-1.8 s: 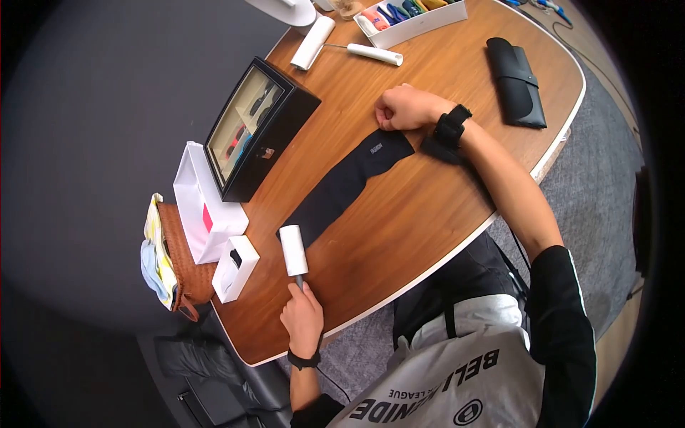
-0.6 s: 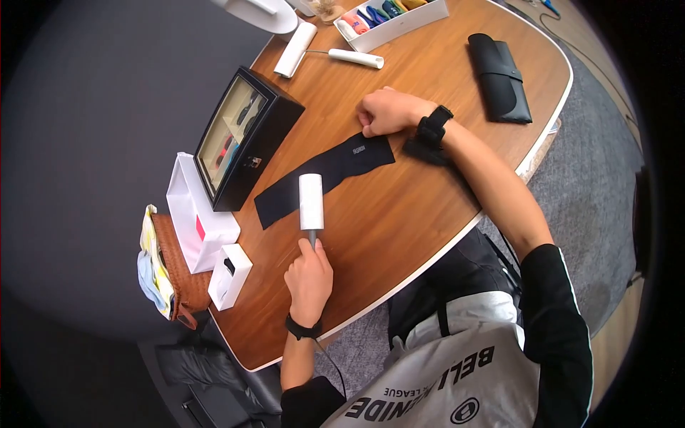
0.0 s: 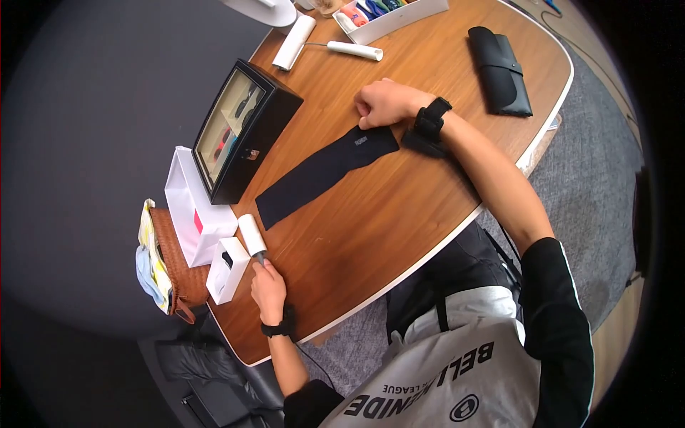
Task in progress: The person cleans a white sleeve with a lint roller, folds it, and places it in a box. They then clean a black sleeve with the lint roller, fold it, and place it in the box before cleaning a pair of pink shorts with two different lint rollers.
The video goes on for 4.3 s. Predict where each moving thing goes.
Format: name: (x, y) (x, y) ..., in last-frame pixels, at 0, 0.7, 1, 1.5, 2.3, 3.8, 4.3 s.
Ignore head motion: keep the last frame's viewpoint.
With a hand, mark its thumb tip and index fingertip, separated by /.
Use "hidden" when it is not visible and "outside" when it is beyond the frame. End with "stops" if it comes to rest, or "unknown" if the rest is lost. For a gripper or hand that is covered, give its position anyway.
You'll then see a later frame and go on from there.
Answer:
lint roller with grey handle: (254, 238) (313, 192) (268, 223) (304, 226) (294, 237) (289, 251) (280, 273)
black arm sleeve: (323, 172) (331, 166) (326, 174) (325, 176) (325, 178) (331, 181) (331, 187)
left hand: (268, 260)/(266, 269) (320, 229)/(313, 240) (282, 250)/(277, 260) (311, 263)/(306, 273) (304, 272)/(299, 282) (299, 282)/(295, 290) (293, 301)/(291, 309)

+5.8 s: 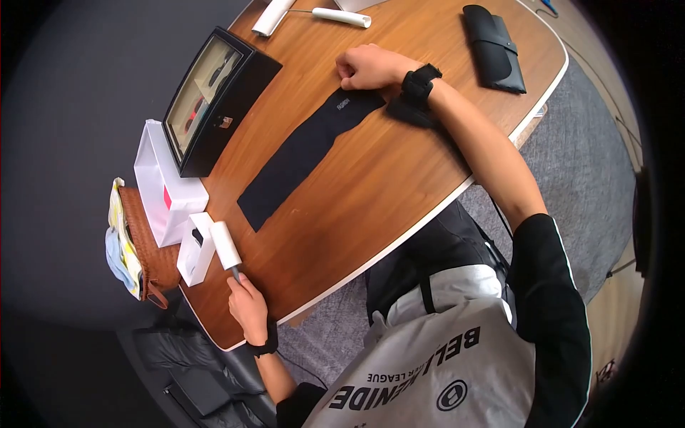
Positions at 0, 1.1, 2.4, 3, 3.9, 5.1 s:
black arm sleeve: (304, 151) (309, 158) (328, 213) (340, 213) (335, 180) (330, 181)
left hand: (244, 274)/(243, 284) (238, 266)/(237, 275) (322, 302)/(305, 290) (247, 260)/(242, 251) (294, 258)/(279, 234) (245, 276)/(241, 286)
right hand: (345, 85)/(351, 79) (346, 83)/(350, 76) (364, 130)/(332, 143) (383, 109)/(357, 113) (401, 137)/(389, 119) (426, 161)/(390, 153)

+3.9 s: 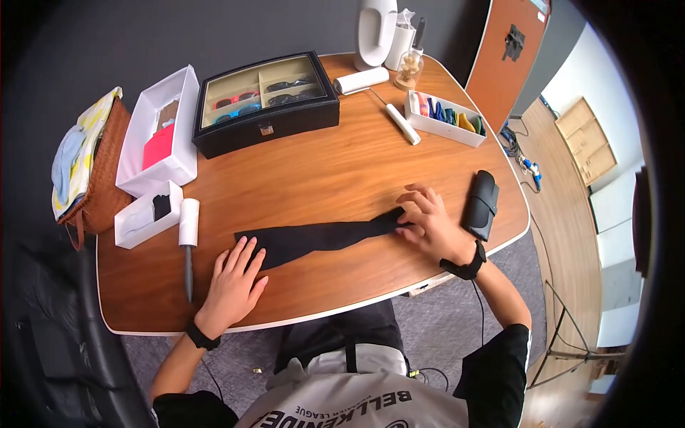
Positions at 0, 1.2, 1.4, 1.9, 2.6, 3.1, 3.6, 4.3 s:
lint roller with grey handle: (188, 234) (189, 234) (189, 231) (305, 229) (371, 240) (321, 245) (318, 241) (330, 229)
left hand: (263, 280)/(261, 253) (195, 272)/(183, 279) (193, 269)/(186, 281) (294, 289)/(298, 303) (280, 266)/(286, 240) (289, 275)/(294, 241) stops
right hand: (402, 233)/(402, 218) (410, 256)/(394, 240) (404, 272)/(391, 258) (345, 295)/(341, 280) (364, 284)/(366, 275) (332, 288)/(342, 263) (334, 285)/(329, 252) (348, 272)/(344, 237)

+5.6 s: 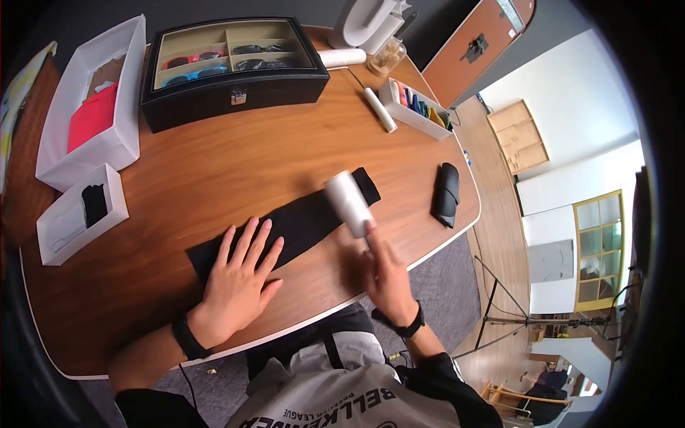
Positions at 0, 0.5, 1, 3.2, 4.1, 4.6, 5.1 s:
lint roller with grey handle: (352, 208) (355, 201) (381, 185) (362, 205) (391, 187) (314, 234) (391, 196)
right hand: (371, 257)/(371, 222) (371, 245)/(374, 209) (391, 229)/(400, 196) (377, 245)/(391, 223) (398, 222)/(405, 216) (342, 273)/(348, 260) (400, 233)/(406, 225)

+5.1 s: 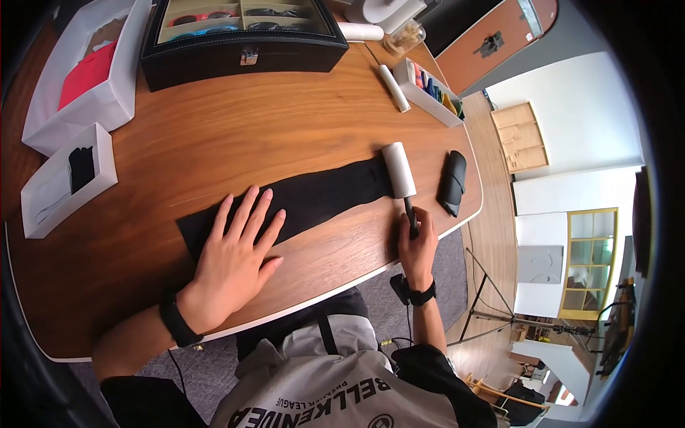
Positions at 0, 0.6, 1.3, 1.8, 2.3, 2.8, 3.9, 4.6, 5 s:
lint roller with grey handle: (400, 177) (344, 210) (396, 191) (364, 199) (401, 192) (352, 199) (392, 182) (327, 197) (298, 247)
black arm sleeve: (287, 209) (290, 208) (290, 208) (287, 211) (287, 209) (287, 208) (288, 206) (270, 200) (270, 200)
right hand: (407, 216)/(413, 209) (364, 259)/(371, 242) (397, 237)/(405, 227) (376, 244)/(383, 232) (401, 235)/(408, 227) (368, 245)/(374, 232) (396, 225)/(403, 214) (338, 259)/(342, 242) (322, 316)/(333, 286)

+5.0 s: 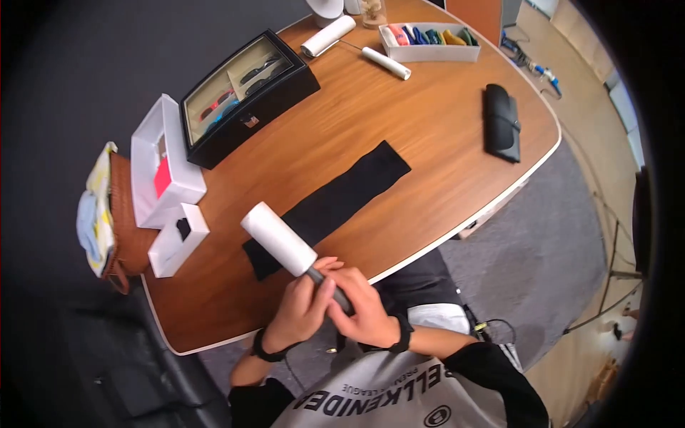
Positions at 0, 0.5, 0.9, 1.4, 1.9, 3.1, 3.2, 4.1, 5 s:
lint roller with grey handle: (287, 246) (380, 158) (362, 158) (383, 149) (304, 203) (324, 213) (310, 214) (262, 245) (234, 245)
black arm sleeve: (327, 208) (327, 204) (331, 200) (350, 180) (350, 180) (351, 195) (343, 197) (351, 207) hidden
left hand: (330, 281)/(334, 262) (315, 265)/(295, 233) (303, 265)/(281, 235) (315, 234)/(302, 206) (314, 246)/(332, 250) (324, 256)/(314, 257) (313, 257)/(301, 259) (270, 283)/(263, 289) (248, 277)/(244, 286)
right hand: (328, 299)/(325, 272) (403, 211)/(407, 196) (391, 200)/(396, 183) (402, 202)/(410, 185) (348, 286)/(347, 248) (393, 219)/(396, 187) (393, 221)/(396, 187) (418, 231)/(420, 198) unknown

